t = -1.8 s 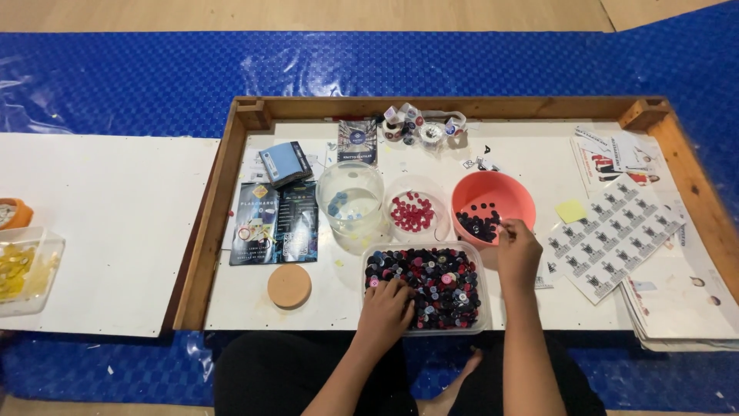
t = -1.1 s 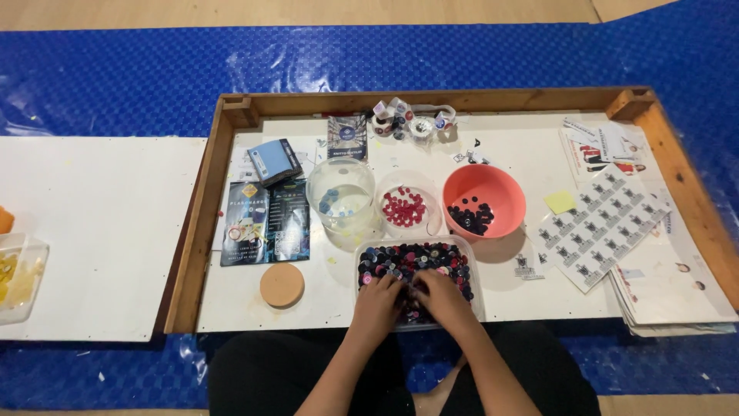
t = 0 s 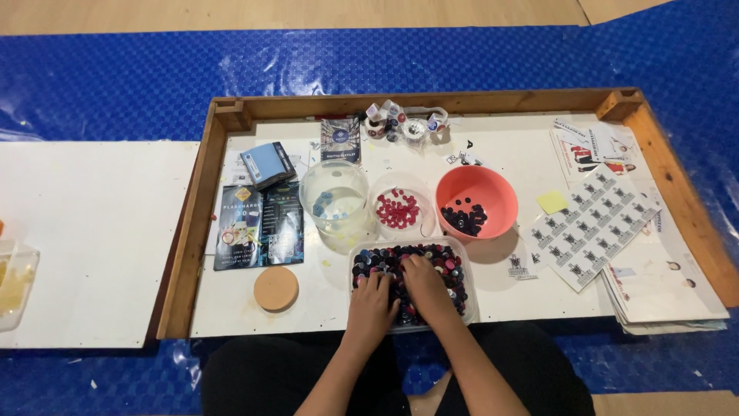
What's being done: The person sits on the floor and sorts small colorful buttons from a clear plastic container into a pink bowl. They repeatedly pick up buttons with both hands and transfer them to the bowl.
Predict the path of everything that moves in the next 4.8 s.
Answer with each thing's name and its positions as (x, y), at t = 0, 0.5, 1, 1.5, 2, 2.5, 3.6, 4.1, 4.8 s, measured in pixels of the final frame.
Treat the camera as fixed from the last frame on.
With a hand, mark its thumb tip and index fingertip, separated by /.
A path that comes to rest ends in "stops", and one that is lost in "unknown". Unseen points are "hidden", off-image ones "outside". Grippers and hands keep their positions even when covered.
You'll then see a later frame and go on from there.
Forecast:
small red button: hidden hidden hidden hidden (408, 272) (408, 283) (424, 266) (415, 209) hidden
small red button: hidden hidden hidden hidden hidden hidden hidden (394, 280) (406, 211)
left hand: (397, 301)/(390, 277) (397, 300)/(390, 282) (398, 299)/(389, 279) (398, 299)/(389, 281) (398, 299)/(389, 283) (411, 295)/(407, 283) (398, 298)/(397, 295) (397, 293)/(395, 291) (398, 226)/(407, 221)
right hand: (404, 272)/(402, 264) (422, 288)/(416, 285) (411, 279)/(407, 275) (413, 278)/(407, 279) (409, 277)/(406, 273) (411, 285)/(405, 278) (425, 266)/(423, 266) (422, 217)/(415, 208) (426, 299)/(421, 291)

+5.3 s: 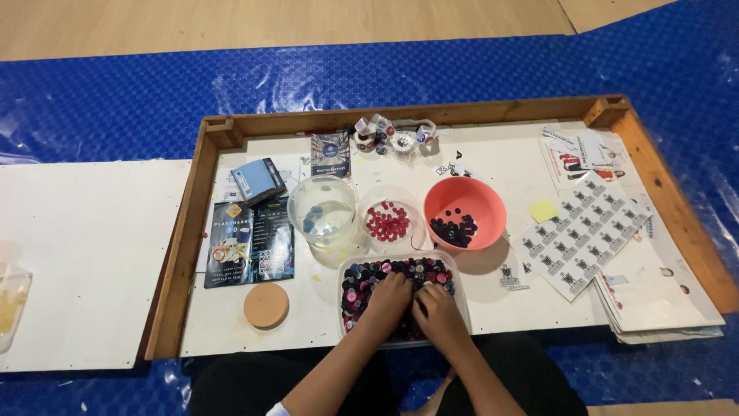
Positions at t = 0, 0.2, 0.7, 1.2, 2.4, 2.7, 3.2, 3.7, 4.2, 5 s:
small red button: hidden hidden (420, 294) (401, 300) (400, 232) (401, 224) hidden hidden hidden hidden
left hand: (406, 292)/(406, 291) (408, 296)/(408, 293) (397, 303)/(400, 298) (397, 311)/(401, 297) (394, 318)/(399, 313) (395, 320)/(401, 308) (387, 305)/(396, 300) (383, 315)/(384, 307) (383, 313)/(387, 307) (395, 315)/(390, 305)
right hand: (414, 301)/(415, 300) (417, 297)/(417, 294) (421, 294)/(419, 291) (403, 306)/(403, 297) (400, 239)/(396, 233) (407, 228)/(399, 225) (428, 309)/(422, 313) (420, 304)/(416, 299) (416, 290)/(414, 291) (409, 293)/(407, 276)

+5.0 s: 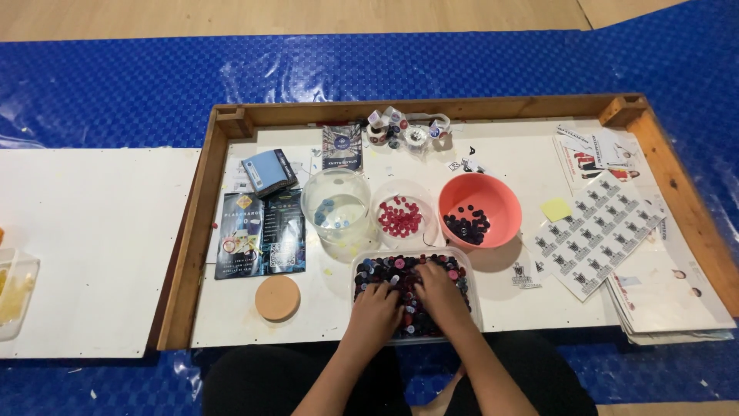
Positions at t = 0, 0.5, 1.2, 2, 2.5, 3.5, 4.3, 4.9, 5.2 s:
small dark button: hidden hidden hidden (436, 264) (404, 283) hidden hidden hidden hidden
left hand: (402, 307)/(397, 297) (401, 312)/(397, 300) (398, 304)/(392, 282) (421, 318)/(414, 296) (402, 291)/(400, 285) (396, 321)/(404, 300) (390, 305)/(389, 292) (392, 291)/(393, 293) (393, 291)/(394, 293)
right hand: (416, 286)/(415, 268) (424, 283)/(425, 281) (432, 277)/(424, 266) (437, 266)/(432, 263) (405, 278)/(405, 279) (419, 303)/(418, 297) (416, 300)/(415, 294) (417, 296)/(414, 292) (422, 293)/(413, 298)

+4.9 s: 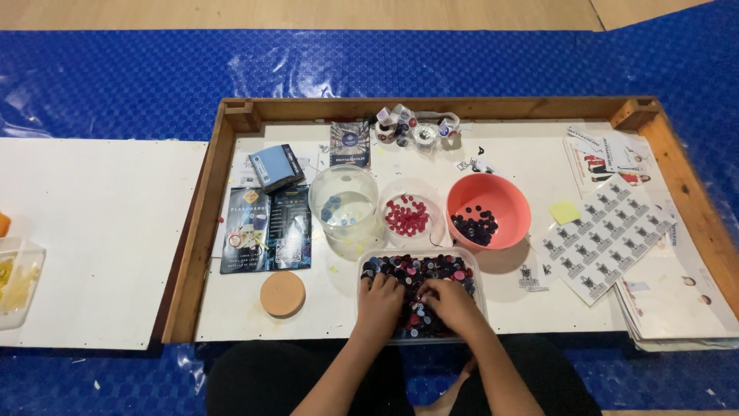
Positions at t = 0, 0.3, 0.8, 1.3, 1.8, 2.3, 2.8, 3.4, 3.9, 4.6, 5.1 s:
small red button: hidden hidden hidden (421, 290) (410, 290) (427, 209) hidden hidden hidden hidden hidden
left hand: (398, 293)/(399, 295) (399, 293)/(400, 295) (399, 295)/(397, 292) (402, 294)/(404, 291) (407, 292)/(407, 290) (413, 303)/(403, 290) (409, 315)/(401, 291) (399, 310)/(399, 297) (388, 302)/(393, 290) (381, 304)/(387, 289) (385, 291)/(386, 286)
right hand: (423, 299)/(420, 294) (427, 296)/(419, 300) (423, 299)/(423, 296) (422, 290)/(419, 289) (412, 293)/(409, 285) (429, 215)/(425, 205) (427, 276)/(420, 269) (418, 328)/(414, 297) (422, 306)/(420, 286) (419, 302)/(420, 284) (399, 320)/(395, 299)

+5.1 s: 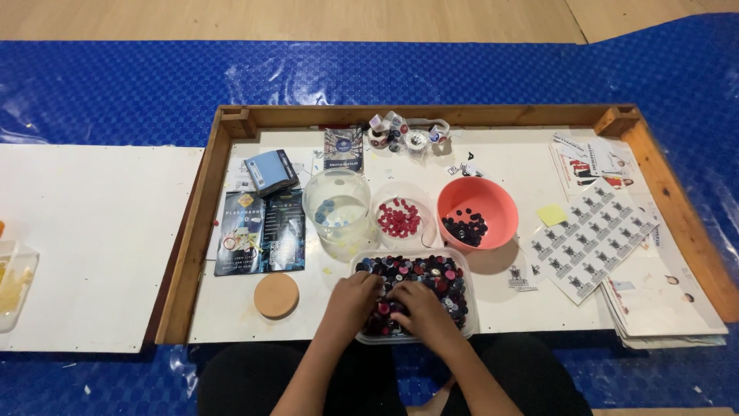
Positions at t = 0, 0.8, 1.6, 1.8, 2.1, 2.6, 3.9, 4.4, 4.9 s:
small red button: hidden hidden hidden hidden hidden (392, 252) (391, 226) hidden hidden
small dark button: hidden hidden hidden hidden (402, 298) (403, 300) (405, 285) (411, 272) hidden
left hand: (378, 289)/(380, 284) (373, 302)/(375, 303) (381, 291)/(377, 294) (377, 295)/(377, 295) (385, 292)/(378, 294) (390, 265)/(392, 268) (394, 238)/(395, 232) (412, 280)/(411, 275) (400, 280)/(401, 276)
right hand: (392, 317)/(388, 297) (403, 303)/(402, 298) (396, 307)/(395, 301) (403, 301)/(397, 305) (401, 299)/(399, 295) (406, 305)/(401, 305) (406, 286)/(403, 280) (416, 272)/(415, 266) (432, 271)/(432, 266)

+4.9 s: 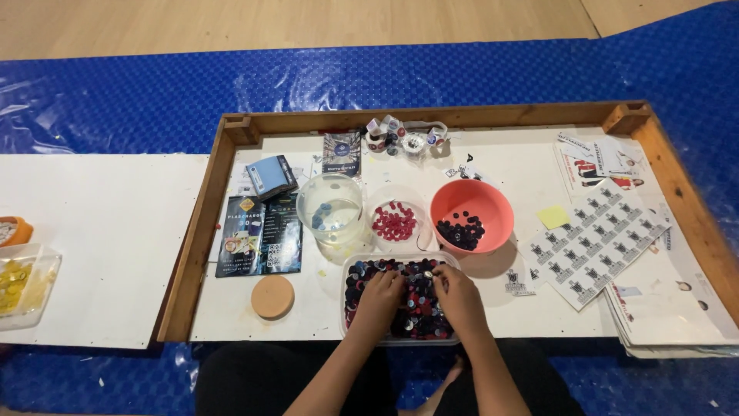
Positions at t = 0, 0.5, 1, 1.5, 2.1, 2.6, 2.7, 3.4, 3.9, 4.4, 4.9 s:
left hand: (402, 287)/(402, 282) (396, 268)/(396, 266) (394, 268)/(406, 254) (396, 326)/(394, 317) (401, 300)/(395, 300) (406, 294)/(409, 282) (406, 286)/(407, 290) (376, 276)/(388, 262) (374, 300)/(379, 297) (380, 312)/(393, 308) (365, 293)/(373, 290)
right hand: (434, 278)/(434, 273) (420, 292)/(423, 289) (415, 296)/(415, 295) (419, 292)/(417, 294) (421, 292)/(417, 290) (411, 288)/(409, 289) (410, 286)/(409, 287) (407, 297)/(400, 294) (413, 302)/(405, 289) (401, 300)/(381, 284) (386, 308)/(378, 296)

